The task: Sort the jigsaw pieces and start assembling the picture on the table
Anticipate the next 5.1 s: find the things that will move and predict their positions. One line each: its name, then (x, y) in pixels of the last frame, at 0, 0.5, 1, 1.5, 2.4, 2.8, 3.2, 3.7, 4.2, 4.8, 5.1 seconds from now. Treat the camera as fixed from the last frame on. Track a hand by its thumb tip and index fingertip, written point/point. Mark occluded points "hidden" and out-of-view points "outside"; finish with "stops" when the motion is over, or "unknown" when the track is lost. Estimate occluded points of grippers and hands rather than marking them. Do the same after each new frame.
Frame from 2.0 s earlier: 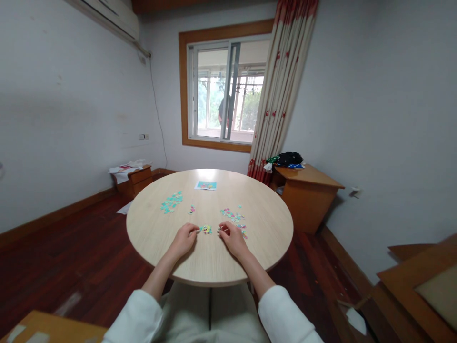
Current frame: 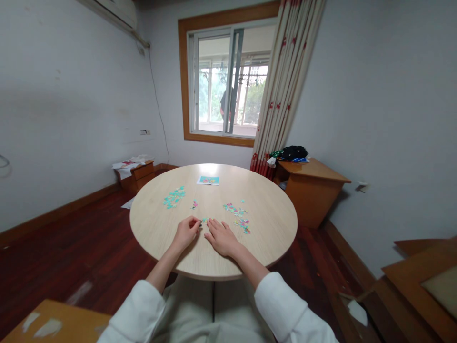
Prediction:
left hand: (201, 221)/(200, 227) (203, 221)/(200, 227) (202, 223)/(200, 226) (202, 224)/(201, 226) (201, 227)/(200, 230) (200, 228)/(200, 231) (200, 229)/(199, 232) (201, 230)/(201, 233) (201, 232)/(201, 235) (202, 229)/(200, 233) (203, 226)/(201, 230)
right hand: (205, 234)/(205, 222) (207, 232)/(206, 224) (207, 232)/(207, 222) (207, 232)/(208, 221) (219, 239)/(217, 230) (239, 240)/(240, 230) unknown

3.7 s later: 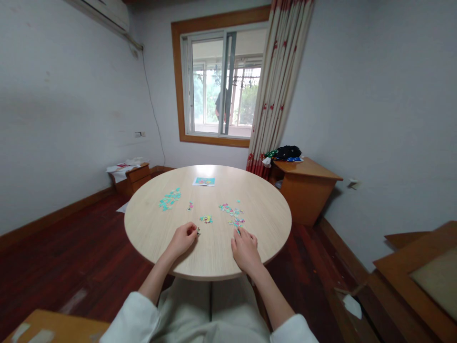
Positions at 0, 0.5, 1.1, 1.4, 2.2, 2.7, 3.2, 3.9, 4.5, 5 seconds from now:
small dark green jigsaw piece: (199, 231) (199, 232) (199, 231) (200, 229) (202, 215) (203, 208) stops
left hand: (197, 231)/(197, 235) (197, 233)/(197, 236) (198, 230)/(196, 234) (199, 228)/(197, 231) (200, 214)/(201, 217) (201, 207)/(201, 209) (206, 204)/(202, 207) (205, 204)/(202, 208) stops
right hand: (234, 239)/(232, 231) (234, 240)/(232, 231) (229, 237)/(224, 226) (210, 236)/(207, 224) (212, 220)/(208, 214) (215, 212)/(209, 207) (217, 207)/(211, 202) (216, 211)/(211, 206) stops

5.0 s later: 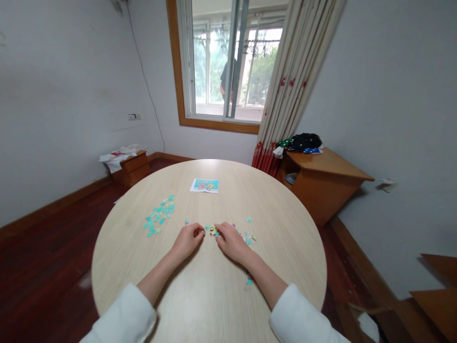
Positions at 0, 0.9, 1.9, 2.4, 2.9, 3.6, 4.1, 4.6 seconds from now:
right hand: (218, 237)/(212, 228) (218, 238)/(211, 229) (216, 238)/(211, 237) (216, 238)/(211, 237) (215, 231)/(211, 223) (238, 222)/(237, 221) (234, 226)/(235, 223) (233, 227)/(237, 225)

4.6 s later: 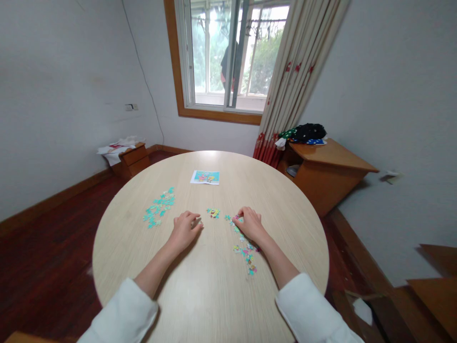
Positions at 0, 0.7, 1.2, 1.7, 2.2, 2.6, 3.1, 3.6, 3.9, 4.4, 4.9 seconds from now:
small pink jigsaw piece: hidden hidden hidden hidden hidden (257, 249) (257, 246) (241, 227) (223, 234) (217, 230) (209, 223)
left hand: (201, 225)/(201, 218) (188, 218)/(196, 217) (174, 209)/(174, 214) (186, 215)/(186, 219) (187, 214)/(187, 220) (188, 214)/(186, 221) (189, 214)/(188, 222) (214, 225)/(216, 225) (228, 236)/(226, 241) (220, 235)/(217, 233) (211, 225)/(209, 230)
right hand: (235, 219)/(238, 217) (234, 216)/(235, 216) (239, 214)/(235, 215) (241, 216)/(238, 217) (252, 215)/(249, 216) (254, 241)/(254, 240) (259, 252)/(257, 247) (239, 227)/(242, 227) (223, 236)/(224, 237) (220, 251)/(214, 231) (224, 241)/(220, 242)

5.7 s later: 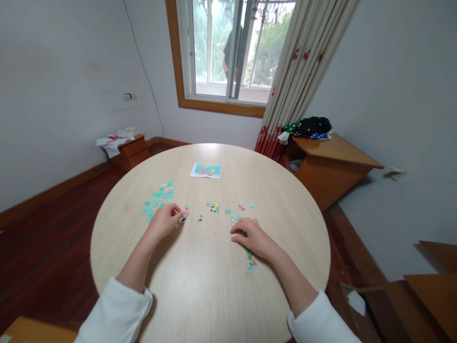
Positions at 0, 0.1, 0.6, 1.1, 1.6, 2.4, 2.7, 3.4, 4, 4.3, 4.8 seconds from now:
small dark green jigsaw piece: (201, 218) (201, 218) (201, 218) (200, 218) (200, 219) (201, 222) (201, 222) (203, 223) (213, 216) stops
left hand: (183, 213)/(180, 218) (185, 216)/(181, 219) (191, 221)/(189, 221) (198, 223)/(202, 219) (199, 224)/(203, 219) (201, 225)/(200, 222) (202, 225)/(199, 222) (202, 226)/(202, 223) (212, 217)/(212, 215) stops
right hand: (233, 238)/(232, 236) (237, 233)/(236, 232) (253, 211)/(251, 213) (252, 211)/(251, 213) (252, 212)/(250, 214) stops

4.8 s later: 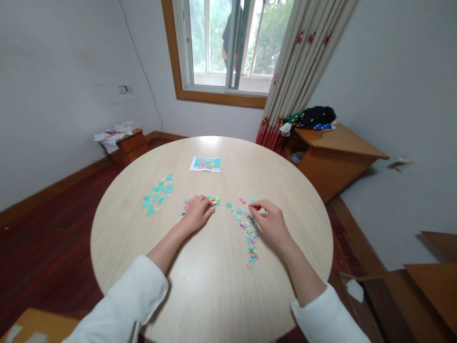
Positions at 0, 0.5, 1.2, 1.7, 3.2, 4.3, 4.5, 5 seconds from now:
left hand: (213, 210)/(213, 208) (213, 210)/(216, 207) (212, 210)/(215, 206) (209, 208)/(209, 209) (207, 211)/(209, 211) (209, 210)/(211, 209) (203, 204)/(205, 203) (175, 193)/(177, 197)
right hand: (252, 208)/(249, 210) (252, 208)/(248, 210) (251, 208)/(248, 210) (252, 209)/(248, 211) (219, 216)/(213, 207) (220, 216)/(212, 207) (221, 213)/(214, 204) (248, 198)/(242, 195)

